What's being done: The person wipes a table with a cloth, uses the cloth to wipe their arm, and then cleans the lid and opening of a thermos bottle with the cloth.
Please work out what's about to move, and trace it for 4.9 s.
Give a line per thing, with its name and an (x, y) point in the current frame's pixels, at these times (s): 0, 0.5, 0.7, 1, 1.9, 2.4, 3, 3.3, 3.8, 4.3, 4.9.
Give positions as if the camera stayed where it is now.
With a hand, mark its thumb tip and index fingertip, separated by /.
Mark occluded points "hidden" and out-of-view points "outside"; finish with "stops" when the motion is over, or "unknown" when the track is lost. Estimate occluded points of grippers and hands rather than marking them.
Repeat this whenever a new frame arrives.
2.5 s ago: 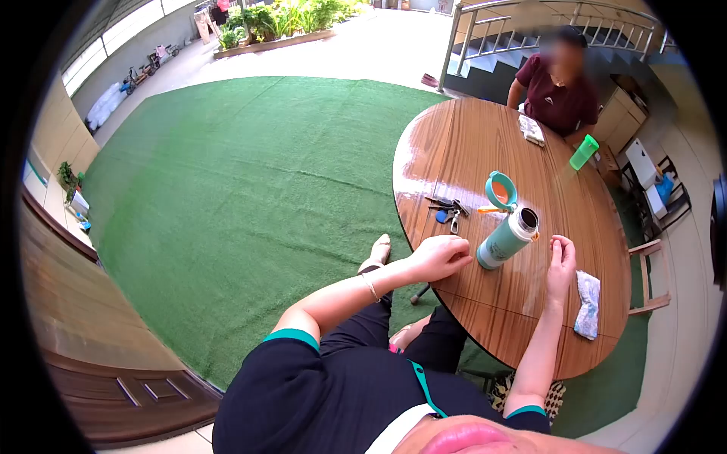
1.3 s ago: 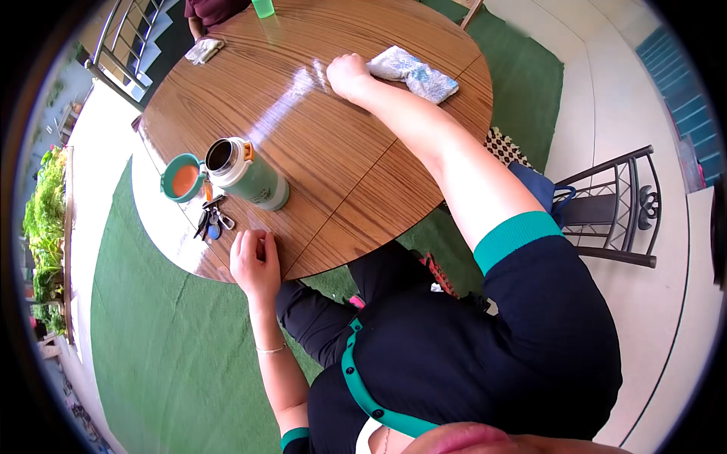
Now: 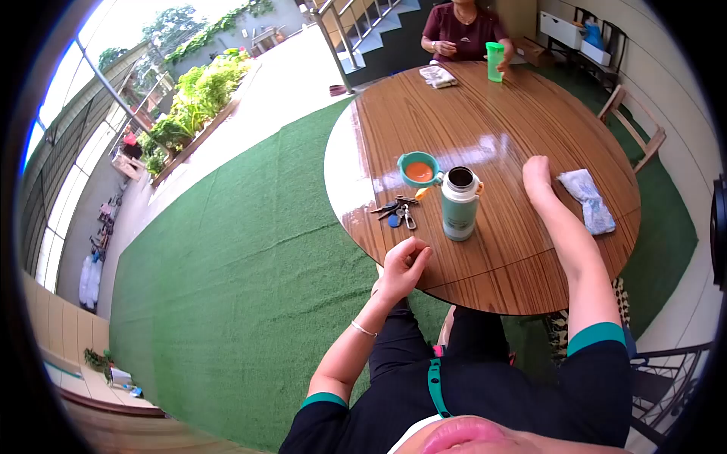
white cloth with blue pattern: (588, 201) (588, 201) (588, 201) (588, 201) (588, 201) (588, 201) (578, 184) (532, 257) (303, 340) (285, 333) (292, 317)
left hand: (424, 248)/(422, 251) (244, 213)/(231, 204) (204, 207)/(180, 204) (193, 203)/(168, 202) (209, 200)/(190, 210) (257, 196)/(240, 208) (236, 225)/(237, 226) (243, 262)/(247, 262) (255, 285)/(268, 279) (261, 287)/(276, 283) (322, 272)/(310, 268)
right hand: (533, 167)/(535, 167) (533, 197)/(529, 183) (505, 223)/(500, 210) (500, 233)/(496, 219) (508, 225)/(507, 222) (433, 299)/(428, 292) (583, 189)/(586, 180) (552, 248)/(529, 243) (309, 355)/(294, 332) (305, 336)/(286, 332) (308, 323)/(291, 317)

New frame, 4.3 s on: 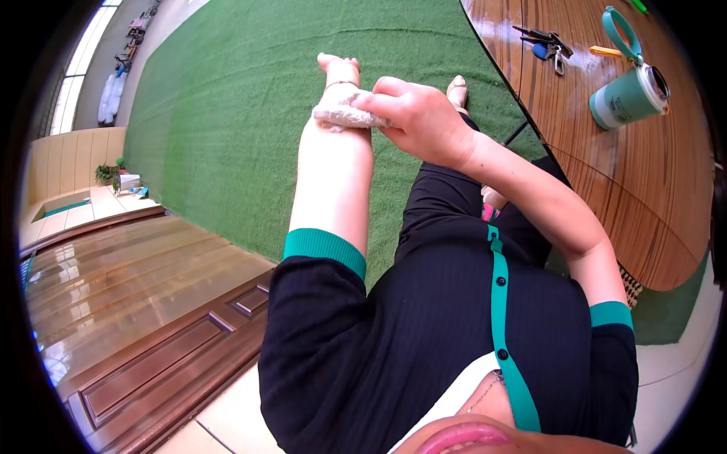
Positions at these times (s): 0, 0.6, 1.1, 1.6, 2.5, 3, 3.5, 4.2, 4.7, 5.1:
white cloth with blue pattern: (350, 115) (366, 95) (350, 100) (374, 77) (328, 169) (360, 72) (412, 52) (397, 97) (597, 209) (683, 203)
left hand: (313, 63)/(333, 63) (405, 64)/(389, 55) (399, 81)/(392, 65) (402, 71)/(409, 50) outside (415, 0)/outside (409, 26)/(405, 28) (374, 15)/(380, 5) (421, 19)/(429, 25) (511, 52)/(517, 55)
right hand: (379, 128)/(354, 113) (388, 111)/(366, 95) (372, 118)/(349, 105) (391, 95)/(368, 83) (388, 161)/(345, 165) (399, 87)/(367, 54) (413, 72)/(390, 28) (417, 147)/(382, 87) (630, 249)/(628, 203) (679, 199)/(688, 190)

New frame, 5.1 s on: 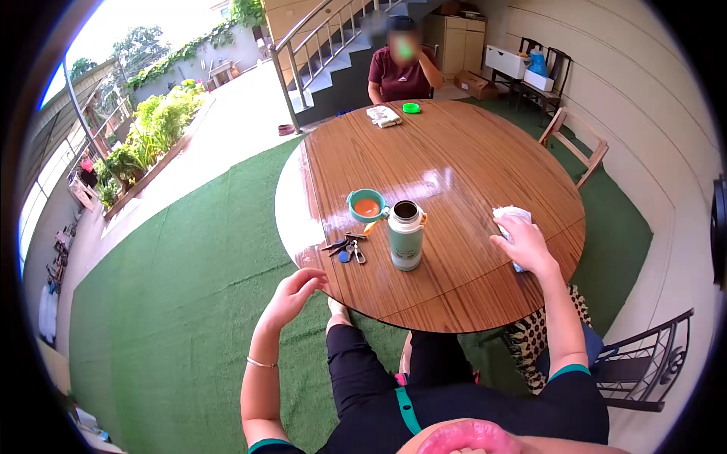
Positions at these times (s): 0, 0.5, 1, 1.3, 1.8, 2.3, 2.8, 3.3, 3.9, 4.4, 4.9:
teal flip-lid thermos bottle: (406, 237) (405, 234) (408, 225) (398, 232) (394, 238) (394, 241) (397, 239) (396, 241) (395, 241) (393, 240) (389, 242)
left hand: (317, 281)/(325, 276) (415, 270)/(387, 229) (429, 237)/(394, 213) (421, 241)/(388, 219) (416, 250)/(387, 227) (415, 255)/(389, 232) (415, 255)/(391, 232) (415, 256)/(389, 232) (416, 257)/(388, 231) (415, 255)/(386, 232) (413, 257)/(378, 234)
right hand: (496, 239)/(500, 222) (426, 216)/(420, 214) (416, 236)/(419, 233) (417, 238)/(420, 238) stops

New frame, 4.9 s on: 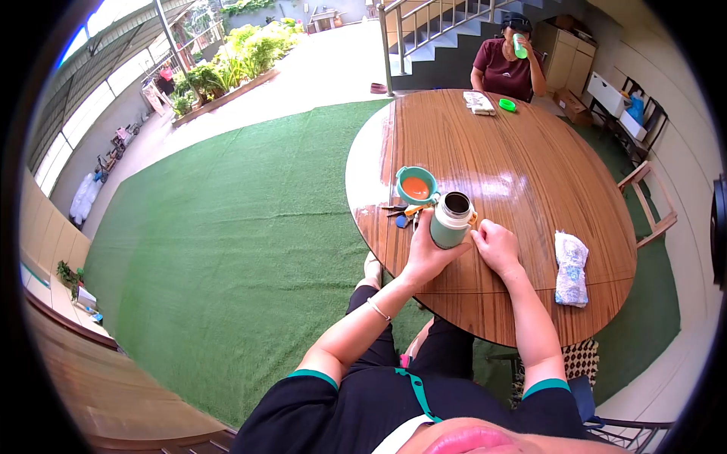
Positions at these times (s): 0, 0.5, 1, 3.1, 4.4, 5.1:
teal flip-lid thermos bottle: (450, 222) (451, 224) (437, 233) (413, 305) (390, 339) (367, 355)
left hand: (468, 245)/(442, 211) (464, 249)/(442, 216) (459, 258)/(444, 228) (461, 311)/(424, 251) (406, 270)/(362, 249) (394, 256)/(321, 247)

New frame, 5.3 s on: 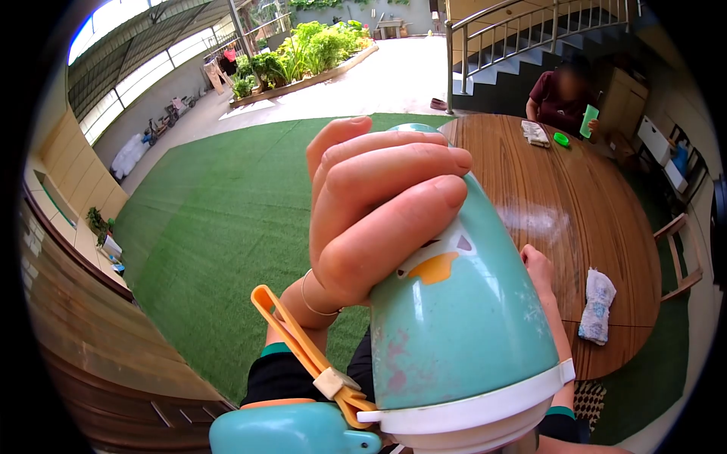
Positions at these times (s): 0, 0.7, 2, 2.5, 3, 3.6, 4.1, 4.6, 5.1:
teal flip-lid thermos bottle: (457, 301) (459, 296) (496, 230) (502, 234) (501, 235) (502, 236) (503, 234) (503, 236) (511, 236)
white cloth with blue pattern: (596, 305) (596, 305) (596, 305) (596, 305) (596, 305) (596, 305) (596, 305) (596, 305) (553, 302)
left hand: (481, 228)/(458, 194) (481, 220)/(455, 188) (514, 268)/(514, 220) (512, 257)/(507, 228) (510, 255)/(501, 229) (513, 259)/(503, 232) (513, 260)/(504, 233) (505, 251)/(501, 229) (517, 260)/(512, 234)
right hand: (516, 256)/(524, 264) (518, 254)/(525, 263) (518, 256)/(521, 260) (516, 255)/(523, 262) (515, 255)/(522, 261) (515, 255)/(523, 261) (515, 255)/(523, 262) (565, 247)/(571, 249) (556, 273)/(562, 259)

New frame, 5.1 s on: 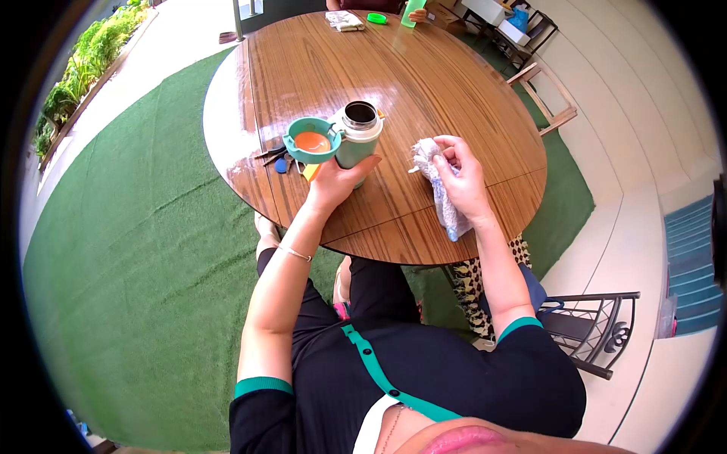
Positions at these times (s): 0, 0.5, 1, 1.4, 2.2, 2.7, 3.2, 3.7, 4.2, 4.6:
white cloth with blue pattern: (445, 191) (368, 191) (397, 175) (388, 183) (378, 197) (384, 188) (384, 189) (380, 190) (398, 186) (380, 196)
right hand: (433, 157)/(434, 140) (361, 147)/(352, 130) (401, 126)/(397, 116) (388, 132)/(393, 121) (375, 156)/(376, 147) (384, 138)/(389, 132) (383, 142)/(387, 137) (366, 159)/(373, 151) (388, 124)/(392, 119) (361, 151)/(366, 143)

